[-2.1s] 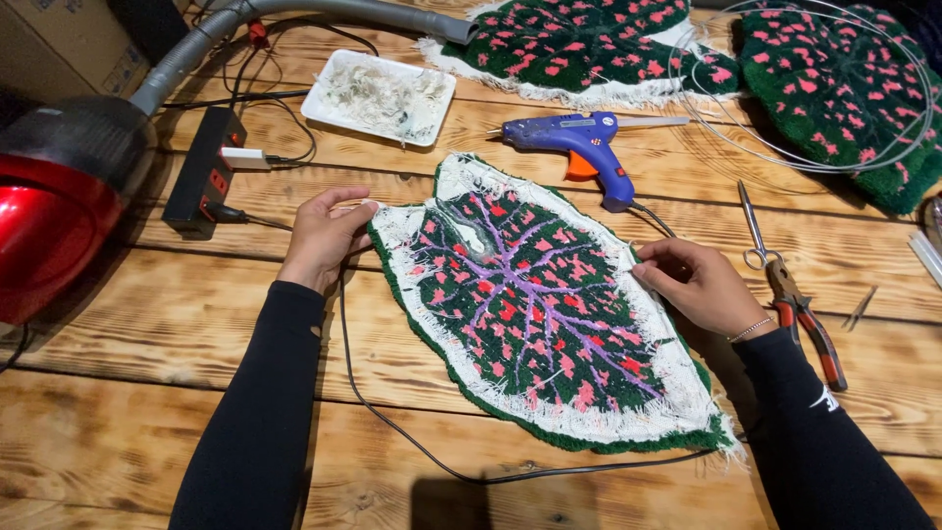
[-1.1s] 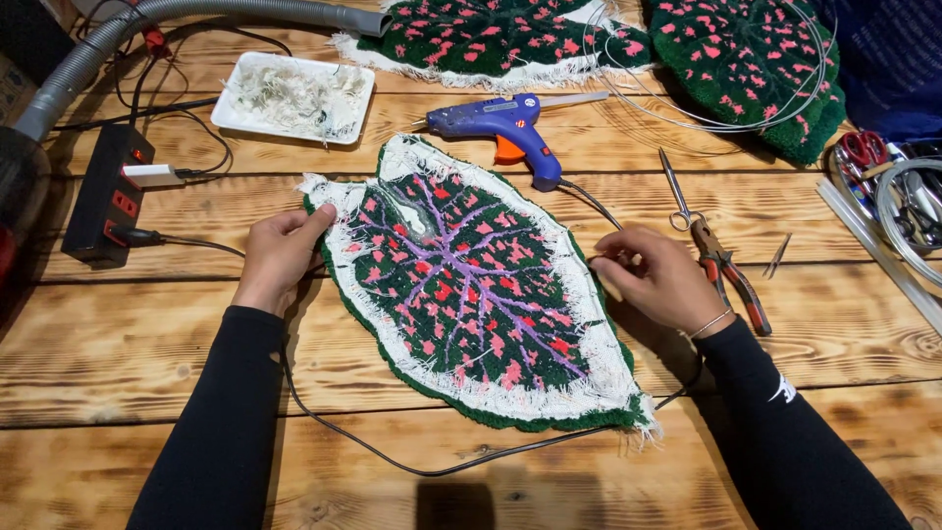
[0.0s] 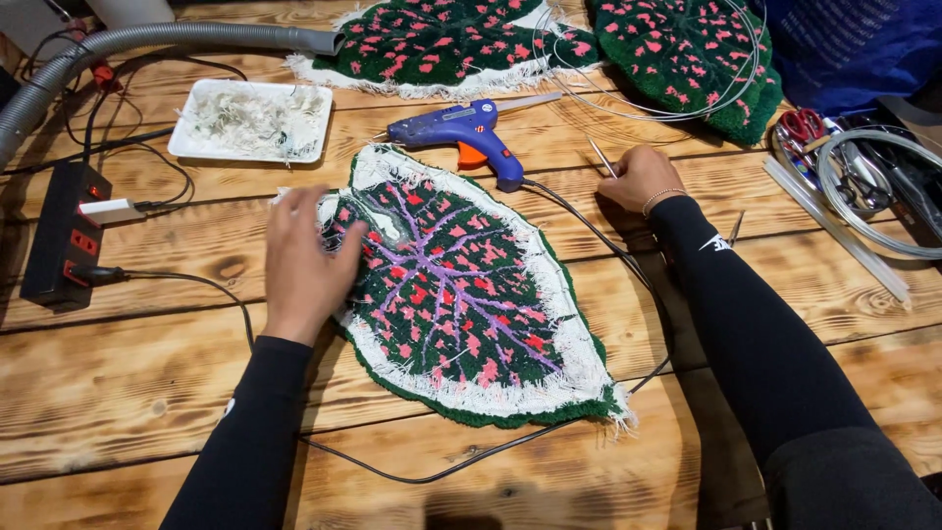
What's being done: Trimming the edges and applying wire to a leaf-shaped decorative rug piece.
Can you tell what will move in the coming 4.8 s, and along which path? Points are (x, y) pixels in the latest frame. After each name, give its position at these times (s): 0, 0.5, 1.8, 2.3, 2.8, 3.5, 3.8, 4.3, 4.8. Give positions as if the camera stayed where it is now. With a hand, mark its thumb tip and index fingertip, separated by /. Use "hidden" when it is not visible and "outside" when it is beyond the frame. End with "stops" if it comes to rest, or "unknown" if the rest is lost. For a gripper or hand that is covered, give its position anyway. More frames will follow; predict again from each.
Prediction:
leaf-shaped rug with white border and purple veins: (456, 289) (453, 290) (451, 265) (461, 251) (457, 246) (468, 238) (463, 235) (476, 219) (476, 218)
long silver scissors: (608, 165) (626, 145) (826, 204) (853, 253) (702, 223) (613, 194) (636, 177) (635, 205) (634, 269)
blue hot glue gun: (467, 132) (467, 132) (762, 199) (800, 230) (780, 233) stops
left hand: (359, 226)/(313, 184) (459, 292)/(430, 213) (476, 259)/(421, 193) (532, 285)/(495, 204) (531, 266)/(482, 193) (522, 282)/(505, 202) (545, 298)/(510, 224) (530, 306)/(520, 227) (528, 298)/(524, 242)
right hand: (605, 182)/(621, 180) (603, 166)/(619, 180) (766, 251)/(809, 248) (790, 278)/(837, 288) (670, 271)/(712, 263) (626, 215)/(623, 206) (638, 206)/(641, 207) (650, 214)/(627, 232) (648, 303)/(640, 299)

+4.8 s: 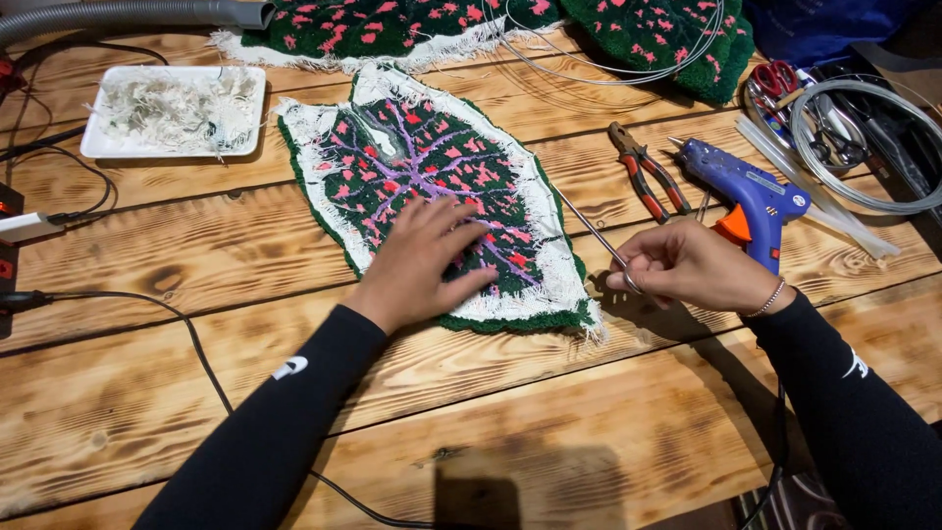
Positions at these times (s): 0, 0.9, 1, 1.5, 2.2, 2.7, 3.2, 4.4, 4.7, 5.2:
leaf-shaped rug with white border and purple veins: (434, 203) (439, 196) (436, 192) (428, 173) (422, 180) (391, 178) (383, 184) (361, 181) stops
long silver scissors: (603, 246) (589, 259) (576, 264) (518, 315) (458, 302) (408, 292) (397, 307) (391, 294) stops
left hand: (495, 285)/(488, 225) (430, 325)/(468, 295) (412, 317)/(449, 286) (402, 301)/(376, 275) (337, 305)/(305, 264) (321, 353)/(321, 325) (301, 317)/(304, 306) (290, 312)/(297, 311) stops
right hand: (620, 281)/(612, 277) (605, 290)/(601, 300) (592, 291)/(588, 302) (532, 351)/(534, 355) (484, 343)/(482, 327) (447, 314)/(439, 280) (438, 324)/(431, 294) (430, 306)/(415, 274) (428, 301)/(416, 274) (440, 295)/(411, 271)

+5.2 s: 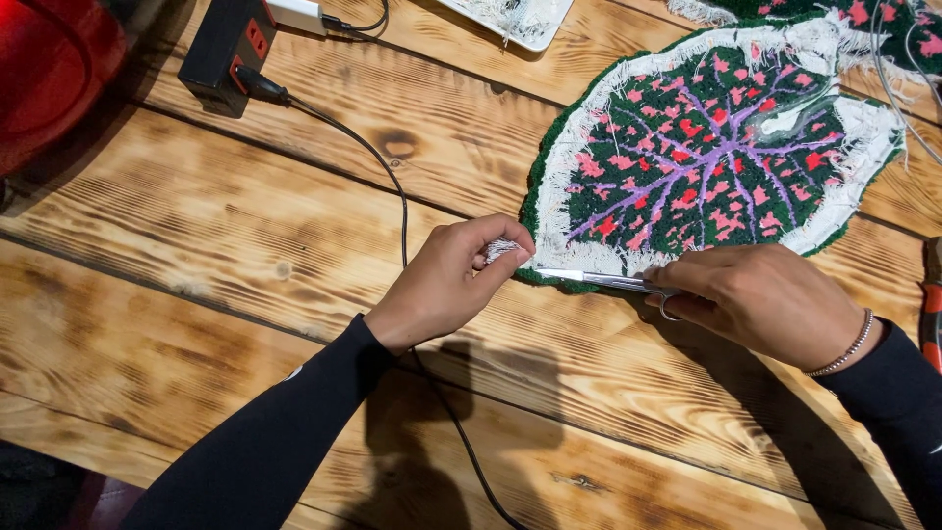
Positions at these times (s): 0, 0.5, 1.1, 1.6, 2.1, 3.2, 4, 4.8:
right hand: (667, 318)/(646, 273) (663, 324)/(648, 280) (659, 327)/(642, 281) (668, 330)/(651, 293) (668, 325)/(655, 303) (650, 323)/(640, 293) (655, 325)/(638, 285) (652, 337)/(645, 299)

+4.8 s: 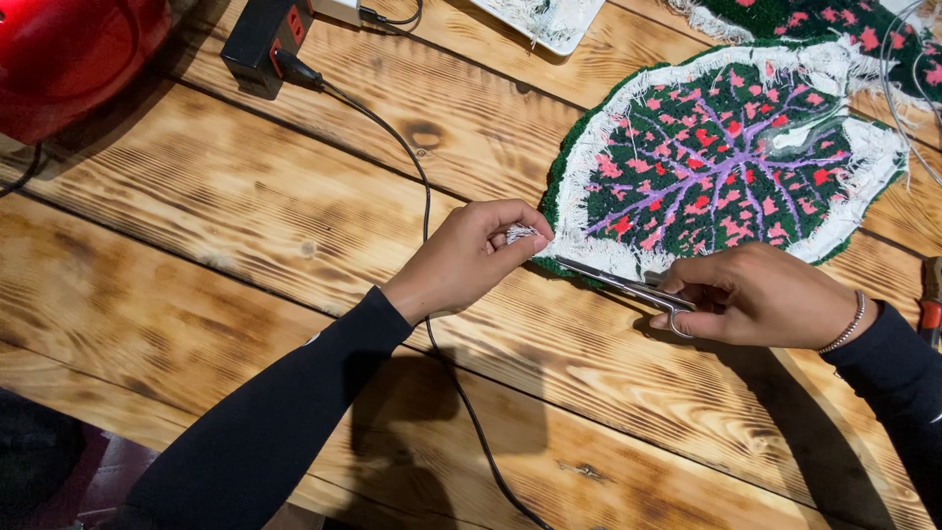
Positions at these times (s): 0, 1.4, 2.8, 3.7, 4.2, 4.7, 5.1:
leaf-shaped rug with white border and purple veins: (715, 165) (716, 165) (715, 167) (736, 166) (739, 167) (734, 168) (727, 169)
long silver scissors: (630, 287) (632, 287) (632, 285) (653, 288) (646, 281) (637, 280) (630, 280)
left hand: (545, 242)/(547, 245) (546, 242)/(548, 247) (546, 240)/(548, 244) (555, 259)/(551, 252) stops
right hand: (663, 331)/(657, 295) (662, 329)/(663, 302) (672, 327)/(690, 309) (689, 337)/(693, 313) (690, 321)/(687, 305) (671, 325)/(681, 304) (664, 330)/(668, 306)

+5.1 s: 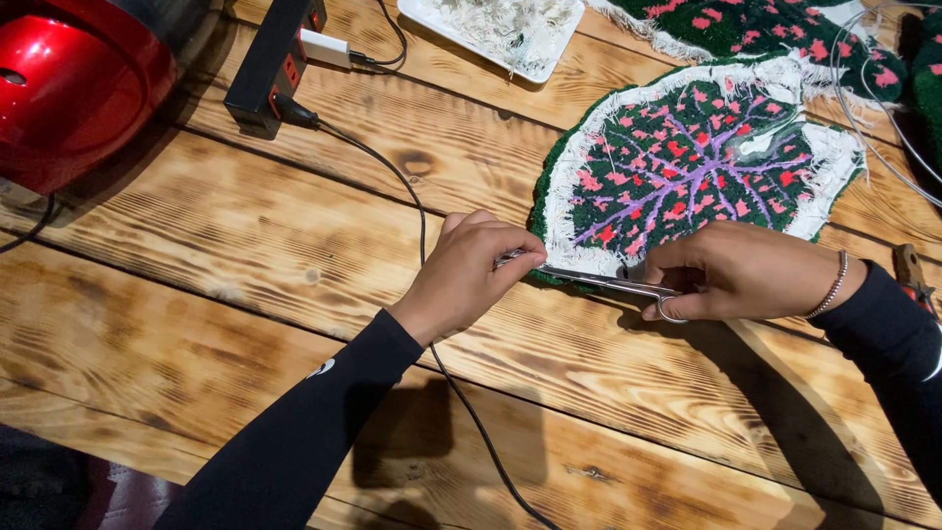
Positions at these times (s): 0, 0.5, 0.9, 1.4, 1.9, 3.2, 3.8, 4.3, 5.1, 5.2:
left hand: (542, 261)/(538, 260) (541, 263)/(539, 260) (540, 263)/(539, 262) (534, 268)/(533, 260) (536, 261)/(533, 259) (533, 258)/(533, 254) (521, 266)/(528, 241) (518, 269)/(517, 261) stops
right hand: (646, 327)/(649, 305) (658, 317)/(643, 284) (661, 314)/(637, 283) (662, 326)/(668, 306) (648, 328)/(654, 305) (652, 316)/(660, 292) (664, 318)/(669, 290) (660, 323)/(641, 287) (651, 317)/(645, 285) (650, 317)/(651, 289)

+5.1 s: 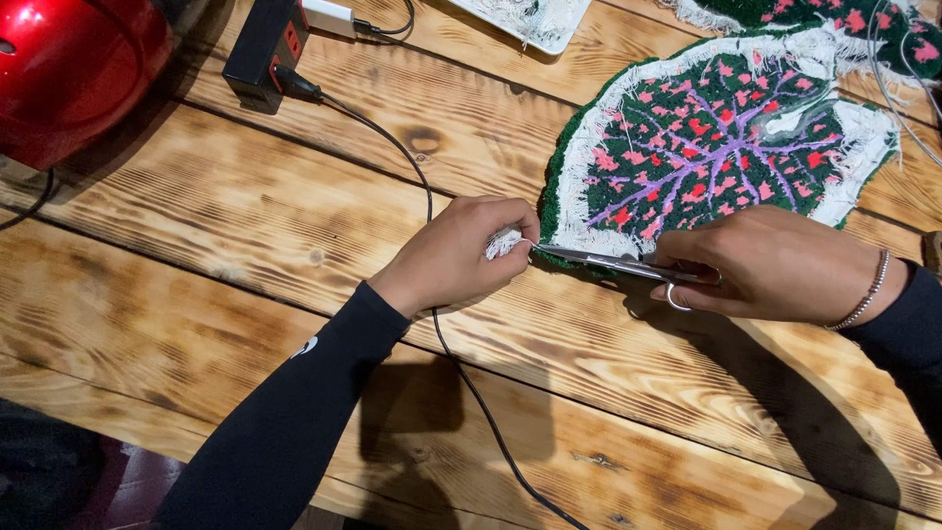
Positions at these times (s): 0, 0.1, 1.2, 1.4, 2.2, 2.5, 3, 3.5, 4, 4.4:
long silver scissors: (618, 264) (618, 264) (633, 266) (631, 267) (626, 314) (593, 324) (597, 316) (589, 314) (572, 314) (561, 300)
left hand: (529, 251)/(526, 241) (530, 254)/(525, 244) (535, 238)/(528, 231) (534, 234)/(526, 233) (539, 243)/(517, 263) (533, 243)/(524, 262) (539, 244)/(532, 261) stops
right hand: (667, 304)/(661, 271) (665, 305)/(668, 275) (676, 312)/(671, 267) (678, 313)/(672, 265) (646, 361)/(688, 358) (621, 363)/(626, 394) (617, 353)/(626, 382) (601, 352)/(611, 381) (572, 348)/(580, 378) (563, 325)/(566, 361)

